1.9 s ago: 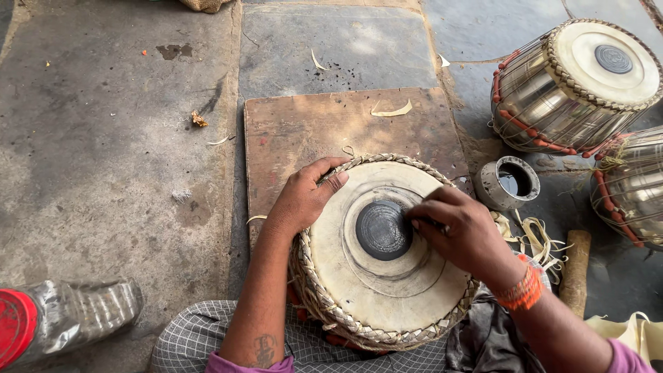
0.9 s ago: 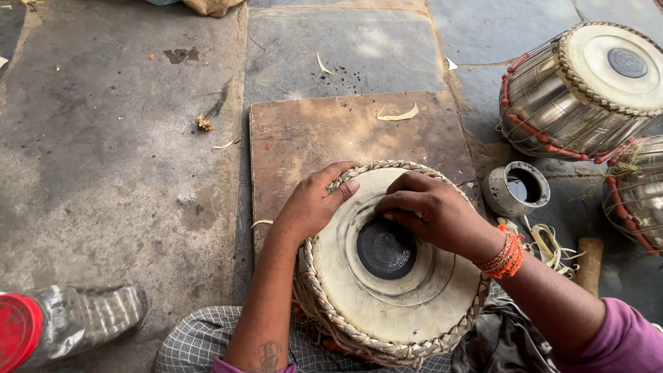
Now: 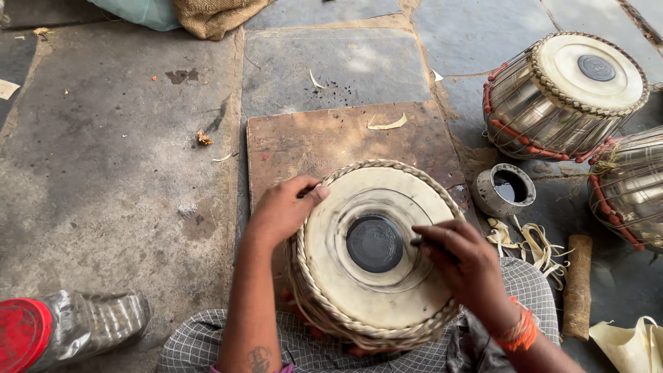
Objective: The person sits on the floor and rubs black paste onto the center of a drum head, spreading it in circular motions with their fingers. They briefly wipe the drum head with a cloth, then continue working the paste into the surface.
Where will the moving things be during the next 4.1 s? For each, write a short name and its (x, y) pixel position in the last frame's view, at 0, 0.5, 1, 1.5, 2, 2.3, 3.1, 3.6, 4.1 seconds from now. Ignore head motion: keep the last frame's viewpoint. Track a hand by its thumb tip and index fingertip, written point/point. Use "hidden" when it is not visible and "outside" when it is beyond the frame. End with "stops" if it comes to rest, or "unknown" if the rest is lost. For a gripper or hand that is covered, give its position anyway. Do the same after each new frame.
small dark scraping tool: (433, 247) (435, 215) (393, 228) (426, 264) (429, 223) (399, 228) (437, 276) (417, 224) (421, 243)
left hand: (328, 190)/(319, 181) (264, 192)/(305, 156) (347, 188)/(343, 171) (348, 187)/(345, 171) (331, 181)/(318, 171) (351, 188)/(344, 166) (346, 187)/(340, 166) (345, 186)/(340, 168) (344, 192)/(340, 171)
right hand: (426, 250)/(419, 229) (425, 218)/(417, 205) (384, 234)/(374, 222) (415, 267)/(410, 255) (419, 233)/(414, 216) (390, 234)/(381, 222) (419, 274)/(418, 261) (404, 233)/(397, 219) (410, 249)/(405, 234)

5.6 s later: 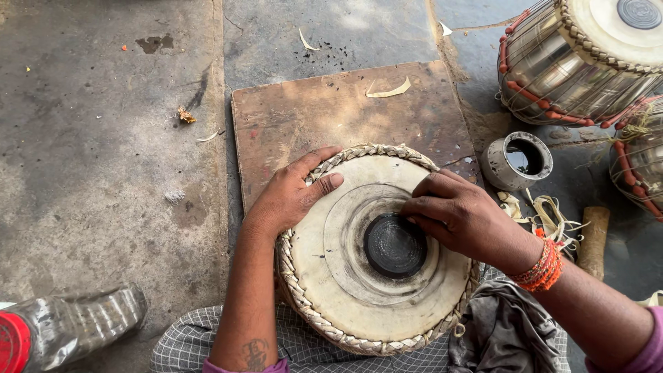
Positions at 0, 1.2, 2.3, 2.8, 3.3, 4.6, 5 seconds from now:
small dark scraping tool: (423, 219) (415, 192) (424, 191) (435, 226) (441, 193) (448, 209) (399, 192)
left hand: (344, 179)/(338, 149) (341, 172)/(337, 143) (334, 163)/(336, 146) (335, 165)/(338, 150) (333, 157)/(321, 143) (322, 165)/(303, 170) (348, 171)/(341, 146)
right hand: (412, 225)/(401, 208) (403, 199)/(396, 186) (410, 196)/(402, 183) (420, 230)/(415, 215) (429, 197)/(423, 181) (435, 214)/(430, 201) (389, 199)/(381, 187)

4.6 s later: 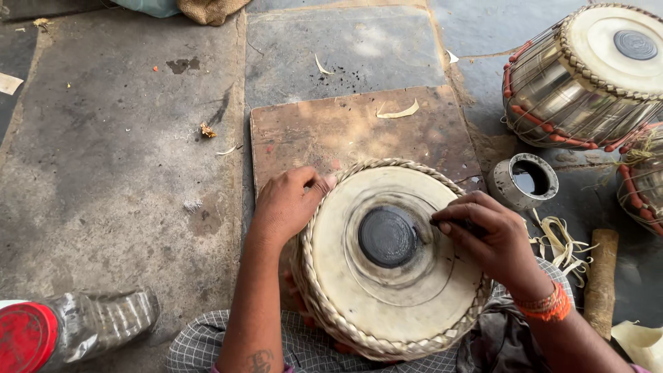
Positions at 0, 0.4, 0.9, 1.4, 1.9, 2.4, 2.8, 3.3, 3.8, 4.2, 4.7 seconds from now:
small dark scraping tool: (456, 224) (409, 206) (441, 251) (459, 251) (407, 220) (437, 271) (446, 227) (410, 223) (434, 256) (418, 227) (440, 274)
left hand: (336, 180)/(317, 184) (360, 185)/(354, 163) (361, 186)/(354, 164) (338, 181)/(320, 180) (358, 189)/(352, 167) (359, 187)/(351, 167) (342, 174)/(322, 166) (364, 195)/(354, 161) stops
right hand: (443, 229)/(439, 216) (399, 212)/(392, 201) (427, 252)/(424, 238) (444, 249)/(442, 237) (399, 228)/(390, 214) (423, 274)/(421, 261) (432, 232)/(430, 217) (397, 231)/(389, 220) (422, 265)/(416, 249) (407, 235)/(399, 224) (426, 278)/(422, 263)

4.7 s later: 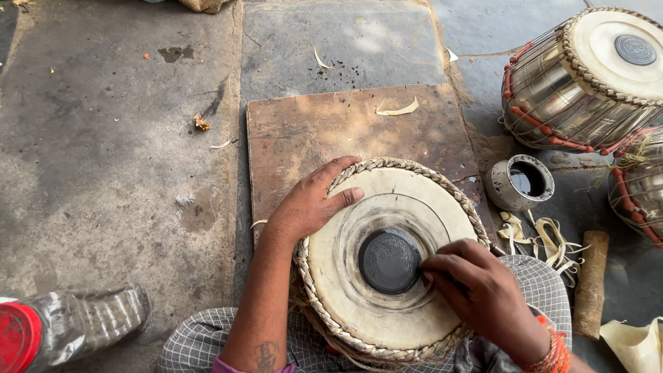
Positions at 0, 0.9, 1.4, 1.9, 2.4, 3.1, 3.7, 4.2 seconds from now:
small dark scraping tool: (441, 275) (409, 234) (440, 241) (414, 238) (449, 268) (424, 223) (427, 237) (452, 260)
right hand: (426, 278)/(423, 263) (401, 242)/(389, 227) (429, 251)/(422, 238) (406, 247)/(395, 231) (433, 264)/(433, 251) (414, 232)/(405, 219) (418, 246)/(405, 227) (433, 258)/(433, 246)

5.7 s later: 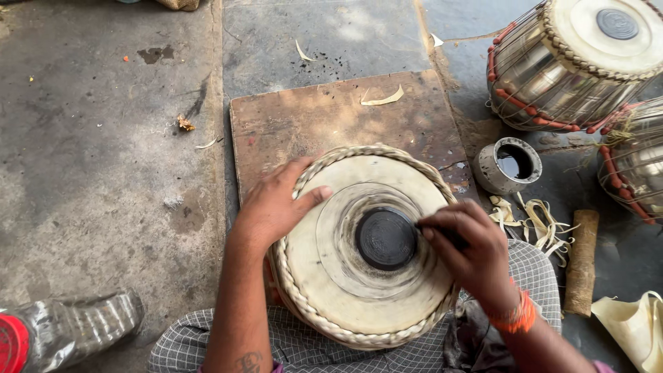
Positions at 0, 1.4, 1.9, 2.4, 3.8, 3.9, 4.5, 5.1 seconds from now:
tabla drum with braided rim and smudged head: (368, 245) (372, 243) (372, 245) (376, 247) (379, 244) (380, 244) (371, 243) (381, 246)
small dark scraping tool: (443, 232) (427, 197) (433, 234) (435, 204) (402, 192) (394, 194) (424, 233) (390, 205)
left hand: (332, 188)/(308, 157) (342, 183)/(322, 144) (343, 184)/(332, 152) (330, 176)/(301, 139) (340, 182)/(335, 150) (340, 185)/(335, 153) (320, 172)/(306, 171) (340, 178)/(329, 155)
right hand: (423, 233)/(423, 222) (412, 204)/(408, 191) (420, 234)/(418, 222) (419, 208)/(416, 197) (390, 199)/(384, 188) (384, 200)/(376, 189) (410, 235)/(407, 222) (377, 211)/(368, 198)

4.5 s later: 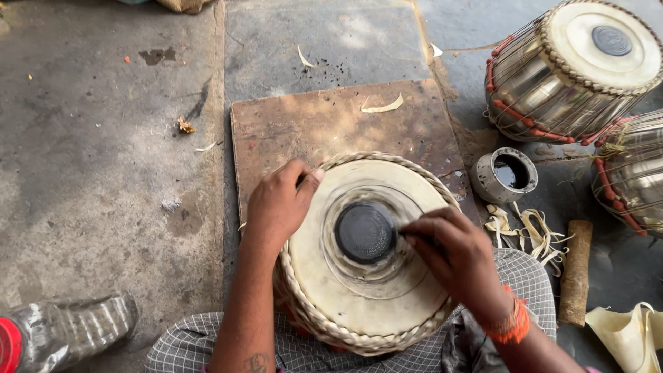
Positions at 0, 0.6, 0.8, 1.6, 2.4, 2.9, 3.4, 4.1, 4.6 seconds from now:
small dark scraping tool: (425, 239) (391, 211) (404, 222) (398, 212) (429, 268) (413, 221) (402, 232) (435, 222) (397, 225)
left hand: (322, 177)/(307, 176) (342, 184)/(330, 161) (341, 183)/(327, 166) (341, 182)/(331, 157) (337, 179)/(327, 159) (338, 178)/(335, 155) (335, 182)/(335, 161) (324, 172)/(302, 162) (336, 179)/(332, 163)
right hand: (410, 242)/(408, 228) (378, 217)/(370, 204) (396, 228)/(388, 213) (386, 220)/(378, 209) (411, 266)/(409, 253) (400, 229)/(394, 218) (393, 240)/(382, 225) (422, 224)/(420, 212) (391, 232)/(380, 219)

